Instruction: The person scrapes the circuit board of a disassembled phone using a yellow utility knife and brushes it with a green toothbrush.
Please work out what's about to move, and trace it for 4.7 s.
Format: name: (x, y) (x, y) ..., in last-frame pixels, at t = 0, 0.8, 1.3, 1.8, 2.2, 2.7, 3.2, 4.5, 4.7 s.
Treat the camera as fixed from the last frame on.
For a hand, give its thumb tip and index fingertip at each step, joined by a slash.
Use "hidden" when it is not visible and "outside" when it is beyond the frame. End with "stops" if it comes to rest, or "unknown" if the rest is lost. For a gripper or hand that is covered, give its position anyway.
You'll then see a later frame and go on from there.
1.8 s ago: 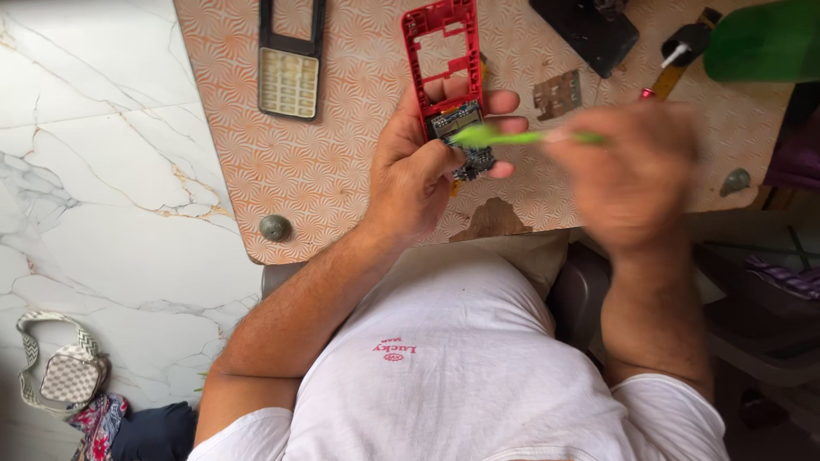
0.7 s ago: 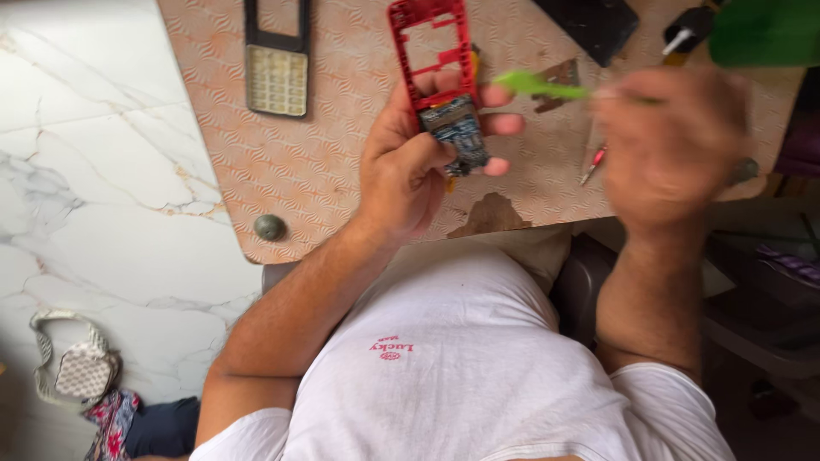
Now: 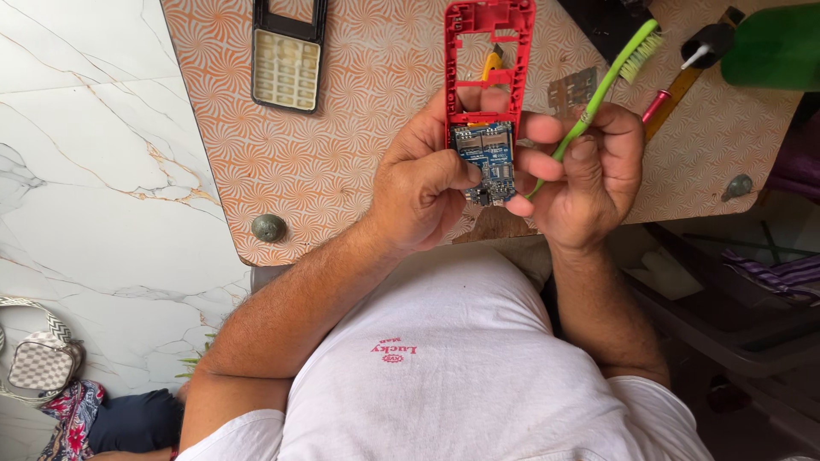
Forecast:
red phone housing with circuit board: (486, 102) (411, 79) (405, 77) (417, 80) (423, 85) (419, 85) (413, 87) (434, 84) (433, 85)
green toothbrush: (589, 113) (542, 142) (552, 47) stops
yellow utility knife: (482, 122) (482, 122) (481, 103) (579, 213) (542, 155) (612, 213) (602, 172) (538, 194) (535, 192)
left hand: (469, 180)/(503, 96) (429, 149)/(436, 62) (424, 154)/(428, 68) (434, 158)/(438, 73) (445, 154)/(445, 68) (442, 158)/(444, 71) (435, 158)/(436, 73) (454, 151)/(455, 72) (456, 146)/(454, 71)
right hand: (588, 144)/(585, 117) (538, 163)/(559, 141) (470, 134)/(481, 90) (586, 200)/(582, 155) (525, 144)/(545, 116) (585, 197)/(595, 160) (589, 179)/(578, 127) (503, 168)/(521, 156) (501, 167)/(516, 153)

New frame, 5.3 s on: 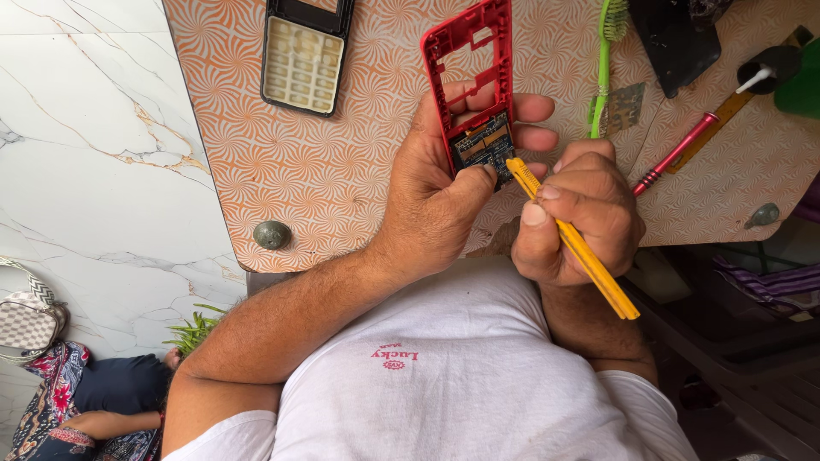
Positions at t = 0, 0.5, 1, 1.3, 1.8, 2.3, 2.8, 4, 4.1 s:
red phone housing with circuit board: (473, 97) (473, 97) (480, 97) (483, 97) (481, 98) (476, 98) (488, 113) (497, 118) (498, 119)
yellow utility knife: (573, 238) (576, 236) (589, 233) (586, 235) (587, 235) (588, 234) (643, 212) (639, 210) (632, 213)
left hand: (485, 172)/(494, 92) (486, 174)/(497, 91) (488, 176)/(499, 94) (488, 176)/(501, 91) (488, 173)/(501, 93) (487, 172)/(498, 93) (480, 189)/(502, 99) (480, 193)/(508, 107) (480, 195)/(508, 108)
right hand: (535, 203)/(557, 191) (541, 201)/(562, 187) (550, 198)/(570, 187) (547, 199)/(568, 187) (551, 198)/(572, 186) (553, 198)/(573, 187) (593, 197)/(600, 181) (580, 191)/(589, 186) (579, 194)/(587, 187)

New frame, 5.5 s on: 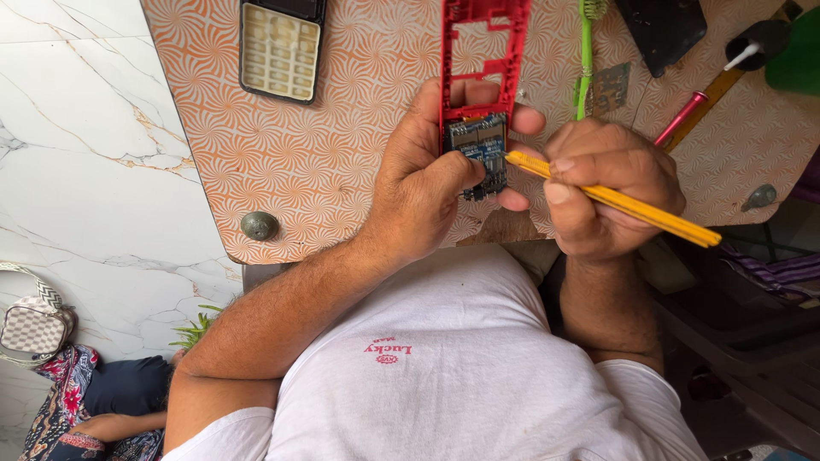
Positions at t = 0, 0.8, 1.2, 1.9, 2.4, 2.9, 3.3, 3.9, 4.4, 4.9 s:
yellow utility knife: (612, 199) (612, 192) (607, 198) (612, 191) (613, 184) (615, 186) (586, 219) (573, 218) (561, 220) (580, 218)
right hand: (562, 176)/(579, 164) (561, 175)/(578, 163) (560, 175)/(581, 164) (564, 175)/(581, 167) (566, 170)/(577, 164) (565, 173)/(582, 163) (558, 194)/(575, 181) (539, 195)/(559, 187) (540, 195)/(559, 187) (546, 195)/(570, 186)

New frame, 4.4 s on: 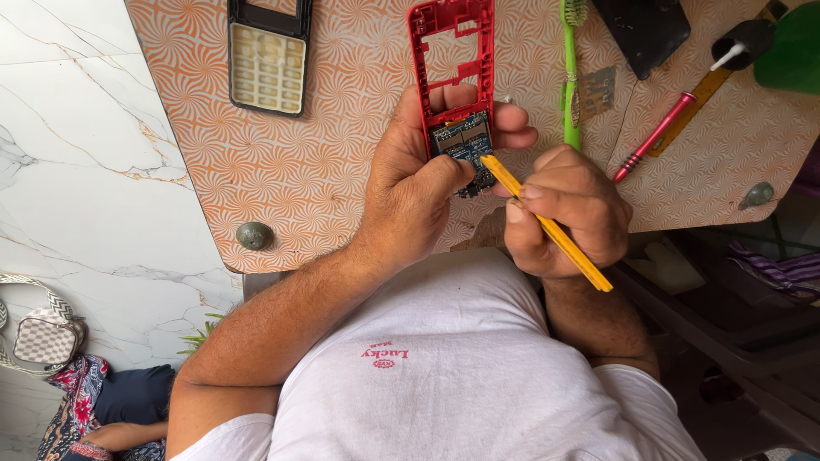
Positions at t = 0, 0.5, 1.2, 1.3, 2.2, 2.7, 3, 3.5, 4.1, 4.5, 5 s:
red phone housing with circuit board: (455, 97) (456, 94) (457, 95) (457, 94) (435, 89) (406, 88) (413, 92) (348, 90) (333, 92) (319, 95) (301, 100)
green toothbrush: (570, 68) (570, 68) (570, 68) (570, 68) (570, 68) (572, 67) (580, 59) (641, 149) (533, 127) (513, 95) (483, 116)
yellow utility knife: (547, 223) (567, 219) (574, 214) (574, 219) (593, 230) (567, 219) stops
left hand: (461, 169)/(473, 89) (460, 168)/(473, 84) (462, 168)/(476, 82) (462, 168)/(476, 80) (449, 162)/(455, 75) (435, 163)/(431, 69) (436, 170)/(435, 71) (403, 158)/(372, 84) (393, 158)/(355, 79) (384, 161)/(340, 82) (372, 162)/(321, 87)
right hand: (527, 198)/(545, 190) (533, 197)/(556, 188) (536, 195)/(559, 182) (536, 193)/(559, 180) (549, 197)/(566, 198) (559, 134)/(591, 131) (581, 124)/(599, 127) (589, 158)/(620, 145) (522, 121)/(534, 109) (507, 97)/(526, 99) (464, 100)/(471, 98)

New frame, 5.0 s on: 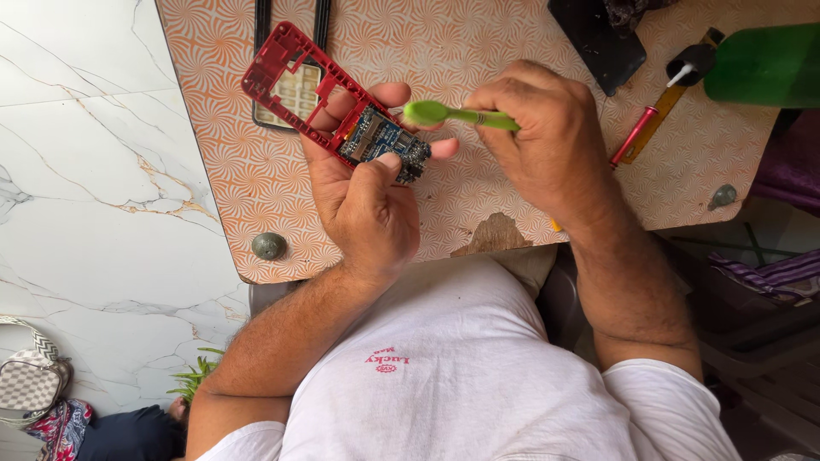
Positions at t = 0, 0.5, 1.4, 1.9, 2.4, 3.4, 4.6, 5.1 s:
red phone housing with circuit board: (333, 108) (327, 110) (353, 107) (346, 102) (389, 103) (425, 104) (449, 118) (458, 117)
green toothbrush: (484, 118) (471, 113) (740, 243) (656, 209) (624, 45) (535, 166) (550, 179) (559, 168)
left hand: (391, 161)/(350, 96) (388, 165)/(349, 98) (401, 161)/(368, 96) (398, 159)/(367, 95) (419, 170)/(407, 92) (447, 169)/(443, 96) (454, 184)/(468, 103) (458, 184)/(471, 101)
right hand: (467, 106)/(473, 104) (472, 104)/(477, 97) (645, 190)/(653, 203) (590, 204)/(618, 192) (573, 75)/(577, 63) (540, 187)/(528, 164) (580, 179)/(564, 175) (600, 165)/(578, 167)

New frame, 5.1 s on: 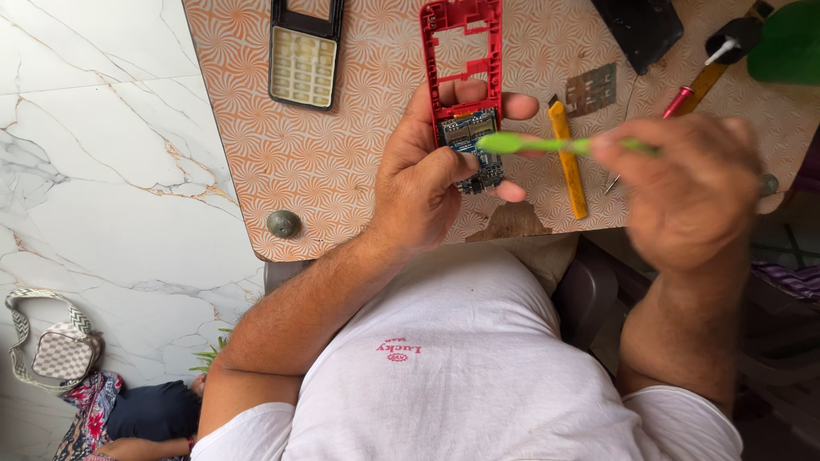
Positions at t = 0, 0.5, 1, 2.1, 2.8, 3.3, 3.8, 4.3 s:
green toothbrush: (569, 146) (551, 151) (544, 149) (579, 118) (550, 150) (573, 137) (614, 131) (616, 131)
right hand: (617, 146)/(592, 148) (618, 145)/(588, 146) (616, 142)/(587, 147) (626, 130)/(603, 132) (622, 144)/(593, 145) (629, 151)/(608, 147) (644, 145)/(646, 133) (648, 143)/(658, 127)

